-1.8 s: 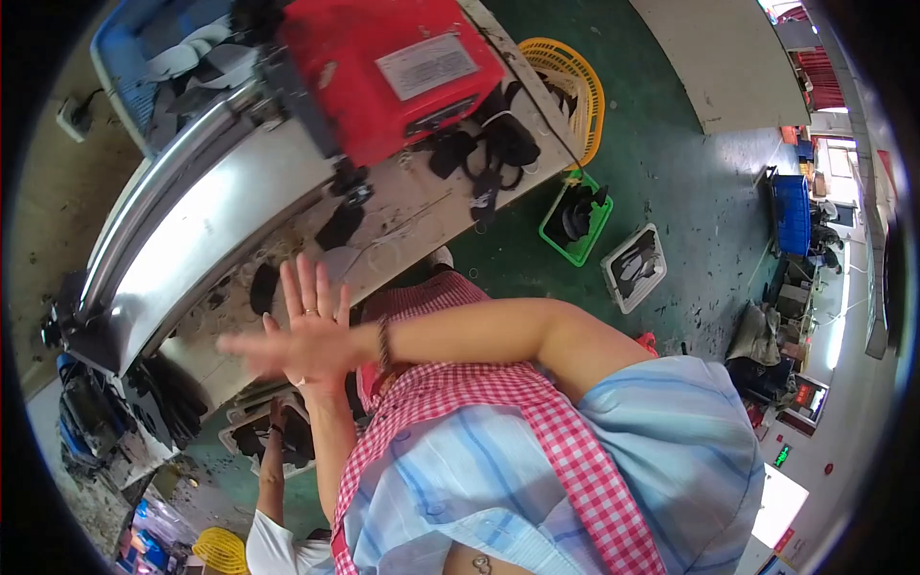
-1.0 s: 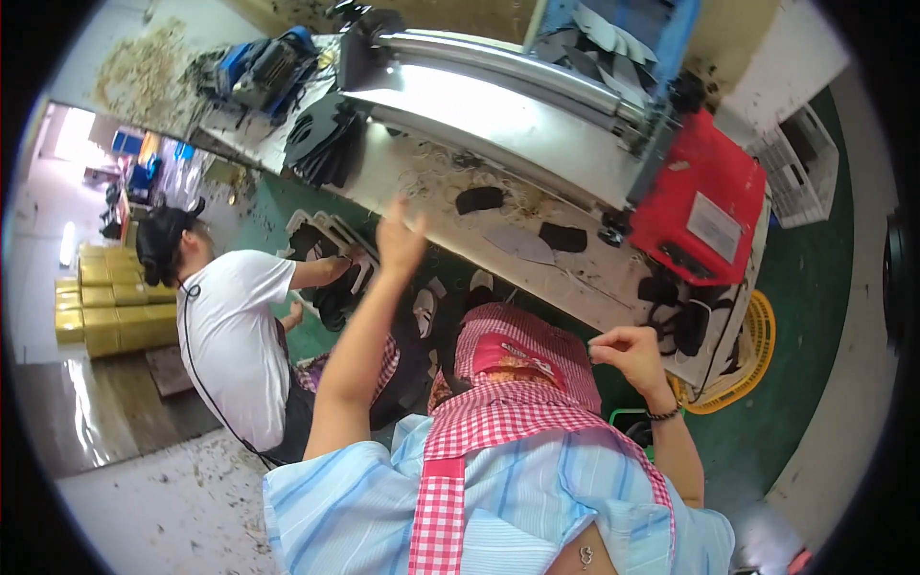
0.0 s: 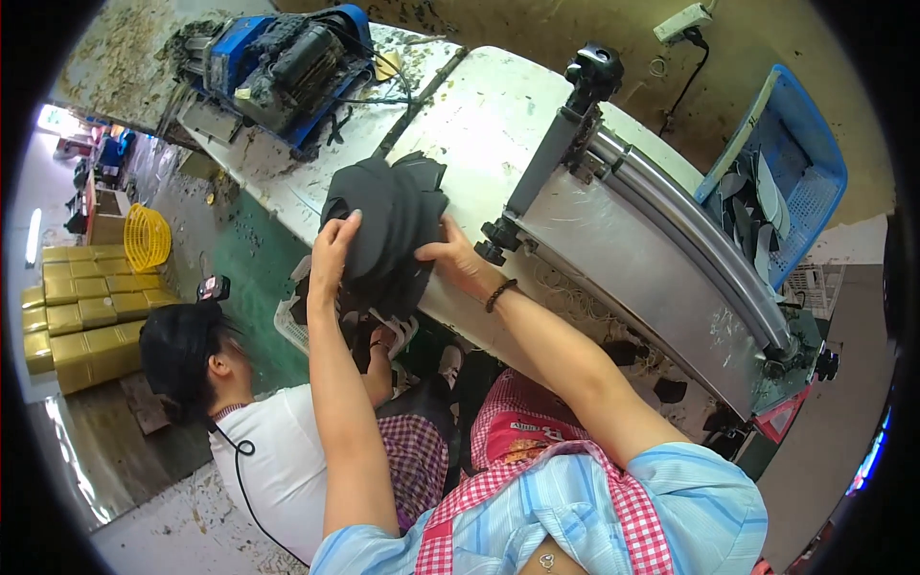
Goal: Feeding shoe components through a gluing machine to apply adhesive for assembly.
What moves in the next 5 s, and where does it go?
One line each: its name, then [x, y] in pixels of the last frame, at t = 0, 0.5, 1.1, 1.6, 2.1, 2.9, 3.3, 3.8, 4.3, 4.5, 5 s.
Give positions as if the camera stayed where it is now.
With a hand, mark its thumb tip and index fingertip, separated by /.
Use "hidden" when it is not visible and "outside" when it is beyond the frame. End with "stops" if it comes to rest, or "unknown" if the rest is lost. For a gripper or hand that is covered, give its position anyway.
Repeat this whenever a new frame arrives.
stack of black shoe uppers: [382, 230] [500, 392] [671, 439] [671, 438] [694, 447] stops
U-shaped black and grey shoe upper: hidden hidden hidden hidden [688, 471] [687, 259] [694, 332] [665, 323] [648, 363] [653, 369] [691, 384]
black adjustment knob: [827, 364] [827, 364] [827, 364] [827, 364] [827, 364] [827, 364] [827, 364] [827, 364] [827, 364] [818, 360] [824, 344]
left hand: [359, 218]/[359, 232] [478, 415]/[455, 411] [674, 462]/[660, 448] [662, 447]/[679, 423] [667, 480]/[683, 456] [688, 316]/[676, 325] [670, 358]/[667, 358] [654, 335]/[645, 354] [630, 359]/[629, 365] [634, 364]/[640, 360] [675, 368]/[678, 371]
right hand: [422, 250]/[422, 224] [550, 426]/[524, 376] [683, 433]/[697, 417] [689, 457]/[715, 439] [715, 481]/[723, 473] [738, 226]/[729, 216] [733, 396]/[746, 358] [722, 225]/[710, 230] [804, 316]/[808, 275] [808, 372]/[820, 345] [824, 322]/[840, 314]

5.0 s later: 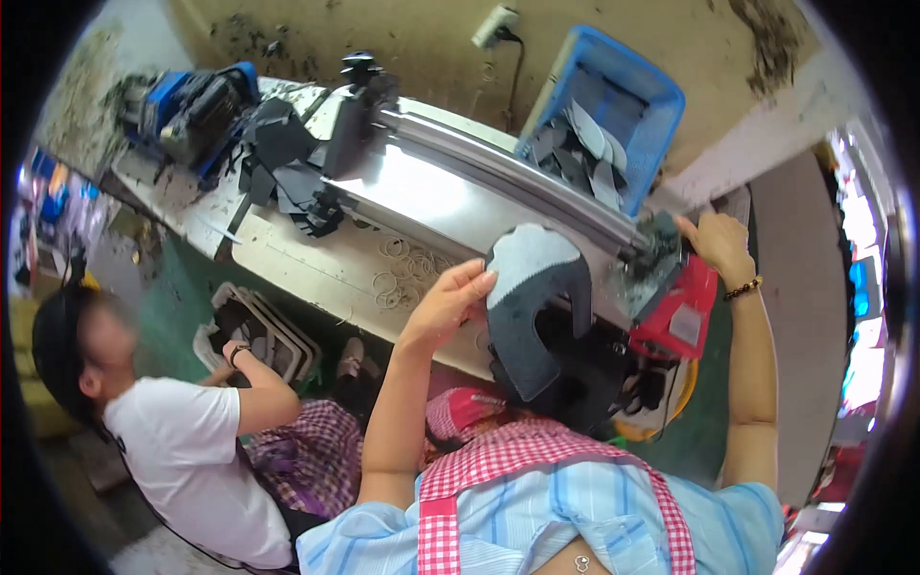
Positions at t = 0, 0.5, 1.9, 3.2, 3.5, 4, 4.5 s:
U-shaped black and grey shoe upper: [532, 295] [511, 333] [572, 126] [633, 121] [633, 121] hidden hidden
U-shaped black and grey shoe upper: hidden hidden hidden [543, 169] [531, 225] [535, 203] [623, 112]
black adjustment knob: [359, 68] [360, 67] [394, 59] stops
left hand: [494, 271]/[505, 279] [479, 323]/[486, 336] [561, 384]/[558, 341] [496, 219]/[497, 247] [484, 257]/[495, 271] [525, 304]/[512, 301] [559, 391]/[554, 380]
right hand: [679, 208]/[700, 198] [348, 73]/[370, 57] [585, 100]/[593, 88] [556, 147]/[561, 148] [565, 252]/[568, 215] [545, 149]/[547, 149] [631, 83]/[643, 72]

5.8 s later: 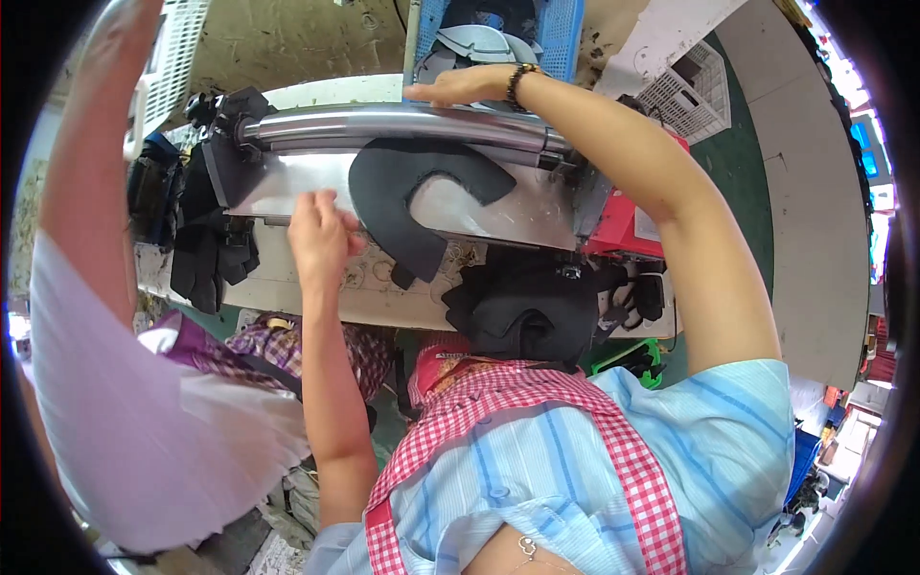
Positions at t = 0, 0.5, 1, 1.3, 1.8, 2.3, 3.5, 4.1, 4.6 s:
U-shaped black and grey shoe upper: [402, 187] [405, 181] [392, 247] [397, 195] [460, 4] hidden outside outside hidden
U-shaped black and grey shoe upper: hidden hidden hidden hidden hidden hidden [402, 203] [398, 154] [391, 210]
left hand: [325, 196]/[337, 202] [381, 198]/[360, 184] [348, 254]/[365, 244] [350, 207]/[361, 204] [514, 318]/[504, 298] [485, 325]/[473, 305] [379, 247]/[411, 229] [362, 198]/[384, 193] [362, 232]/[380, 238]
right hand: [399, 101]/[429, 100] [402, 103]/[438, 107] [437, 172]/[436, 137] [381, 102]/[403, 95] outside [511, 134]/[489, 101] [425, 112]/[435, 96] [425, 230]/[435, 204] [376, 107]/[407, 110]

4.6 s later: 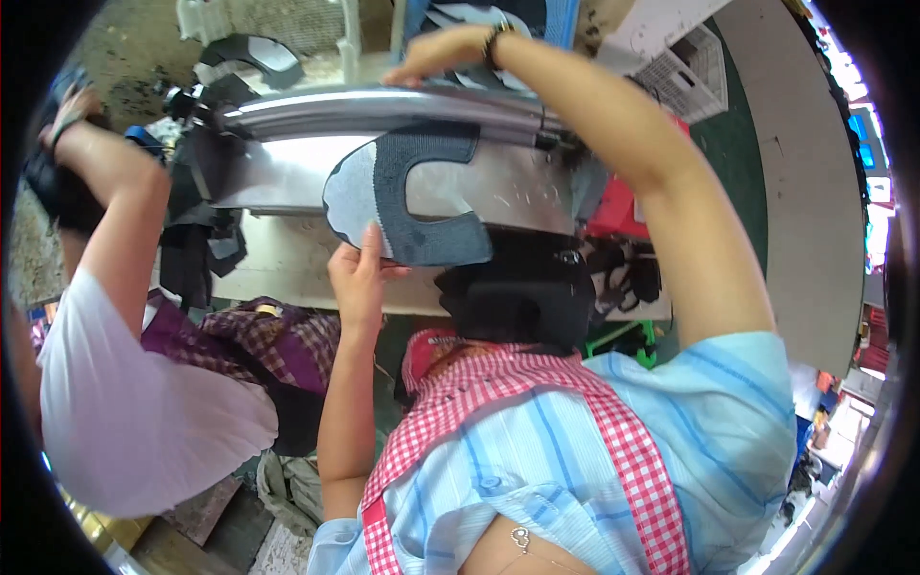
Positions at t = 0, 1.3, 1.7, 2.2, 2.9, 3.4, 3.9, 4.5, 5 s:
U-shaped black and grey shoe upper: [391, 194] [437, 138] [432, 197] [446, 34] outside stops
U-shaped black and grey shoe upper: hidden hidden hidden hidden [541, 338] [418, 177] [420, 165] [405, 181] [412, 154]
left hand: [362, 219]/[380, 224] [406, 202]/[413, 192] [409, 223]/[415, 225] [489, 292]/[467, 273] [489, 348]/[489, 338] [396, 195]/[424, 194] [383, 180]/[406, 189] [370, 211]/[386, 210] [387, 181]/[401, 191]
right hand: [375, 88]/[407, 90] [495, 117]/[496, 77] [447, 120]/[447, 87] [429, 12]/outside outside [404, 80]/[433, 76] [411, 78]/[444, 91] [390, 83]/[444, 101] [386, 68]/[406, 75]

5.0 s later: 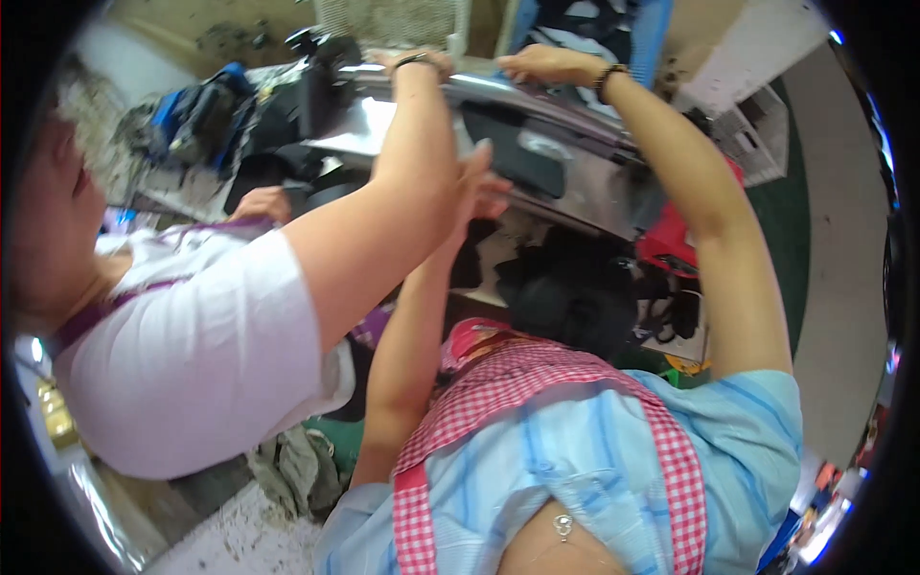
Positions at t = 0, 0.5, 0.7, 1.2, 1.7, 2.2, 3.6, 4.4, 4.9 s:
U-shaped black and grey shoe upper: [506, 144] [517, 72] [545, 29] [509, 194] [538, 69] [608, 4] hidden hidden hidden
U-shaped black and grey shoe upper: hidden hidden hidden hidden hidden hidden [512, 81] [519, 153] [589, 24]
left hand: [487, 151]/[493, 168] [534, 200]/[535, 208] [520, 169]/[505, 145] [469, 198]/[483, 198] [546, 244]/[527, 229] [563, 311]/[555, 282] [487, 164]/[513, 181] [471, 164]/[478, 179] [562, 309]/[550, 277]
right hand: [502, 63]/[515, 76] [517, 76]/[539, 64] [535, 39]/[561, 42] [584, 122]/[584, 110] [544, 44]/[560, 41] outside [528, 65]/[532, 59] [493, 78]/[509, 82] outside

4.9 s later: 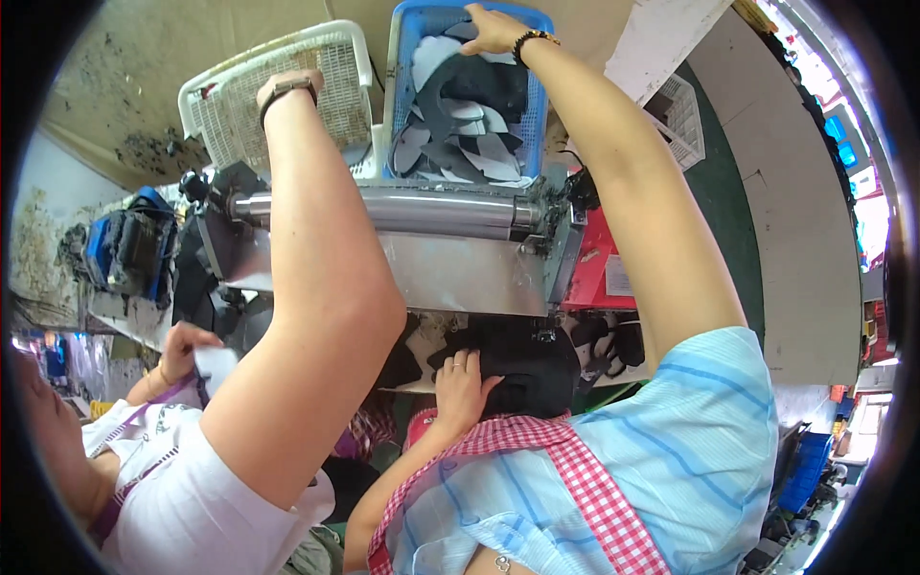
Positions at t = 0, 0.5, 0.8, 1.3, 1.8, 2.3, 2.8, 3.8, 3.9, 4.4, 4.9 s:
U-shaped black and grey shoe upper: hidden hidden [495, 374] [372, 254] [380, 239] [412, 198] [464, 45] hidden hidden hidden hidden
U-shaped black and grey shoe upper: hidden hidden hidden hidden hidden hidden hidden [478, 357] [473, 355] [374, 269] [374, 227]
left hand: [497, 375]/[475, 350] [488, 373]/[483, 366] [461, 404]/[449, 392] [329, 269]/[356, 277] [349, 279]/[363, 278] [434, 318]/[428, 324] [496, 368]/[477, 343] [438, 375]/[431, 361] [453, 371]/[448, 355] [356, 283]/[377, 281] [350, 258]/[379, 259]
right hand: [457, 47]/[458, 7] [522, 372]/[494, 331] [524, 386]/[501, 334] [377, 186]/[398, 169] [409, 331]/[412, 296] [385, 167]/[405, 153] [490, 22]/[496, 2] [489, 371]/[453, 322] [501, 355]/[467, 324] [380, 181]/[402, 164] [412, 285]/[411, 276]

